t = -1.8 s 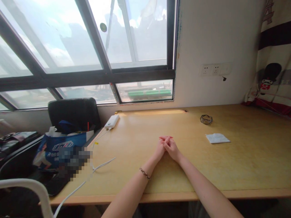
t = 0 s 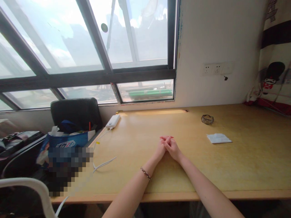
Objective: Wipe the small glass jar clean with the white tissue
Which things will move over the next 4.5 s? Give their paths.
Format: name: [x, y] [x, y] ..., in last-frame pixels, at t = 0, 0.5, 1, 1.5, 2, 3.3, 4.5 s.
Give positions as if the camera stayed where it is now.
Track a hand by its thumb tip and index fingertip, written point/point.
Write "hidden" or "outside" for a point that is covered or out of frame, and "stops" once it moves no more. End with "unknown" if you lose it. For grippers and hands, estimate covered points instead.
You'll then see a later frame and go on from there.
small glass jar: [207, 119] [207, 119] [207, 119] [207, 119] [207, 119] [207, 119] [193, 115]
white tissue: [219, 139] [219, 139] [219, 139] [219, 139] [219, 139] [206, 142] [221, 152]
left hand: [170, 138]/[173, 138] [170, 138]/[173, 138] [170, 138]/[173, 138] [170, 137]/[173, 138] [167, 138]/[172, 136] [200, 129]/[197, 133] [194, 119]/[192, 120]
right hand: [164, 141]/[160, 138] [164, 141]/[161, 137] [164, 141]/[160, 138] [164, 141]/[161, 137] [164, 141]/[161, 137] [205, 140]/[204, 143] [211, 134]/[207, 134]

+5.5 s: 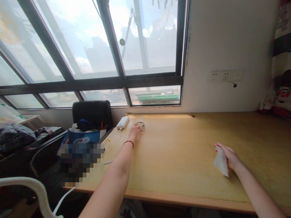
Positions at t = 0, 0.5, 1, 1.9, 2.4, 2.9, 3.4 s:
white tissue: [221, 161] [219, 160] [190, 141] [176, 140] [169, 138] [151, 139] [137, 143]
left hand: [141, 129]/[140, 131] [143, 129]/[142, 130] [172, 139]/[172, 137] [169, 138]/[169, 140] [164, 138]/[164, 140] [159, 145]/[158, 143] [143, 144]/[142, 145]
right hand: [217, 145]/[215, 145] [216, 145]/[215, 145] [193, 136]/[196, 134] [181, 140]/[180, 139] [179, 141]/[180, 141] [180, 141]/[182, 141] [181, 141]/[182, 141]

